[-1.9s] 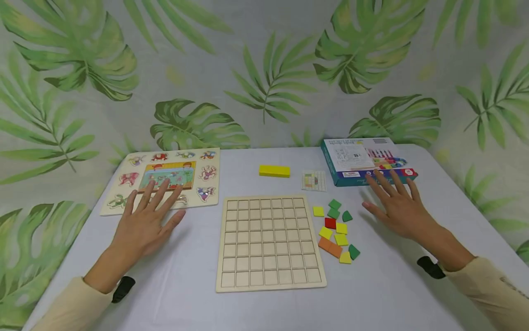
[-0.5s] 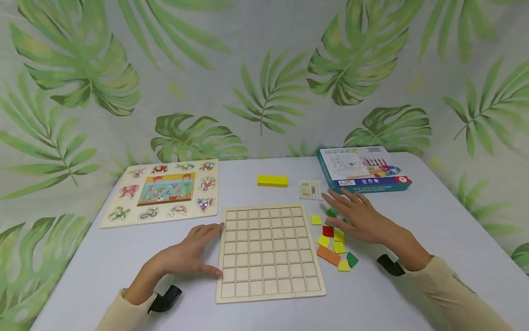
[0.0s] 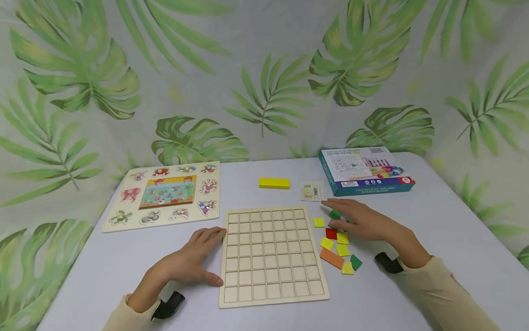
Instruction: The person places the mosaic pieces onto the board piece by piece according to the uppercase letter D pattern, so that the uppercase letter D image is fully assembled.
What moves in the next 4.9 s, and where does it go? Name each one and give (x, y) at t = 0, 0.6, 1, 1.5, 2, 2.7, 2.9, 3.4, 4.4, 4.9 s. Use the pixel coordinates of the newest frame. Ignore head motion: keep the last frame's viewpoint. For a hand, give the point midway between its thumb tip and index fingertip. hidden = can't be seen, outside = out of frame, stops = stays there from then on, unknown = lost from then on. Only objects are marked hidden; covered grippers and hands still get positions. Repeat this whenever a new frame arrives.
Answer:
green square tile: (335, 214) (335, 214) (336, 214) (337, 214) (333, 213) (313, 211) (302, 212) (277, 215) (250, 222) (245, 224)
right hand: (328, 214) (336, 217) (338, 217) (338, 217) (334, 216) (313, 213) (303, 213) (280, 218) (253, 224) (247, 226)

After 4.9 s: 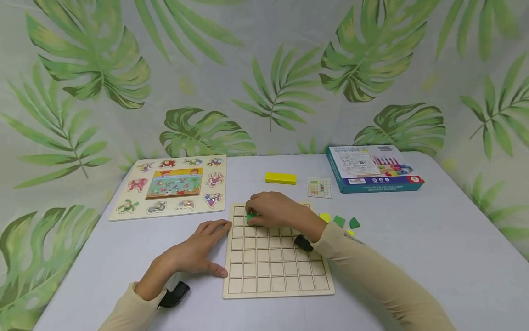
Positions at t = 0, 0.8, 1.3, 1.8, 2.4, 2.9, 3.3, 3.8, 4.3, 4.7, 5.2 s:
right hand: (252, 220) (252, 222) (263, 220) (289, 218) (315, 214) (334, 214) (336, 217) (338, 219) (340, 221) (343, 221) (340, 213)

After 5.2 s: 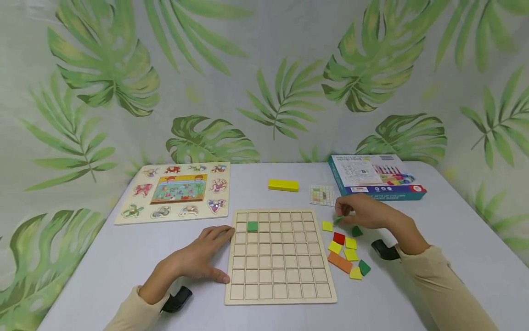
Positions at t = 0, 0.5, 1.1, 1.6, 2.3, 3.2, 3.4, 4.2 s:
green square tile: (339, 221) (321, 216) (297, 217) (270, 219) (264, 226) stops
right hand: (342, 220) (326, 216) (301, 216) (276, 216) (270, 223) (269, 224) (269, 223) (291, 215)

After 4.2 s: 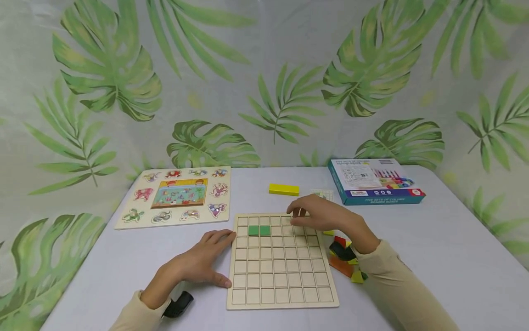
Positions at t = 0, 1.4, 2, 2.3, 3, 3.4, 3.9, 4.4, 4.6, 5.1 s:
yellow square tile: (328, 232) (327, 229) (328, 229) (328, 230) (325, 223) (316, 220) (297, 221) (281, 227) (278, 229) (276, 230)
right hand: (292, 218) (326, 232) (327, 232) (327, 232) (327, 226) (318, 222) (300, 222) (285, 228) (282, 230) (279, 232)

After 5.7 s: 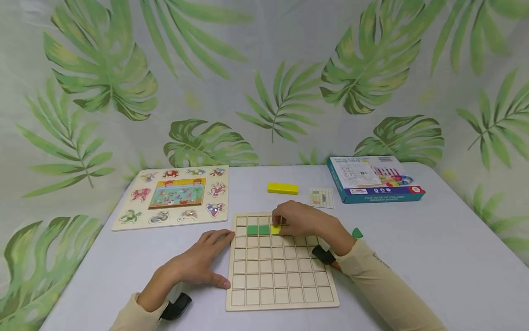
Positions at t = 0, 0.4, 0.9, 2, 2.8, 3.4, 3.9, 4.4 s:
right hand: (280, 231) (281, 230) (281, 229) (322, 238) (348, 241) (352, 243) stops

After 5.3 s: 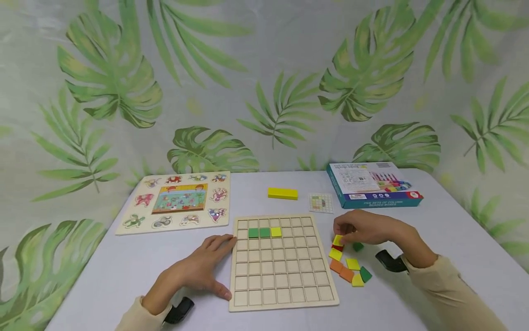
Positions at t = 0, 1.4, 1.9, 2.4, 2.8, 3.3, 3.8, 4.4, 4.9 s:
yellow square tile: (338, 240) (268, 232) (259, 241) (254, 243) stops
right hand: (340, 241) (274, 229) (263, 236) (260, 238) (262, 243) (263, 242) (295, 240) (332, 252) (335, 256)

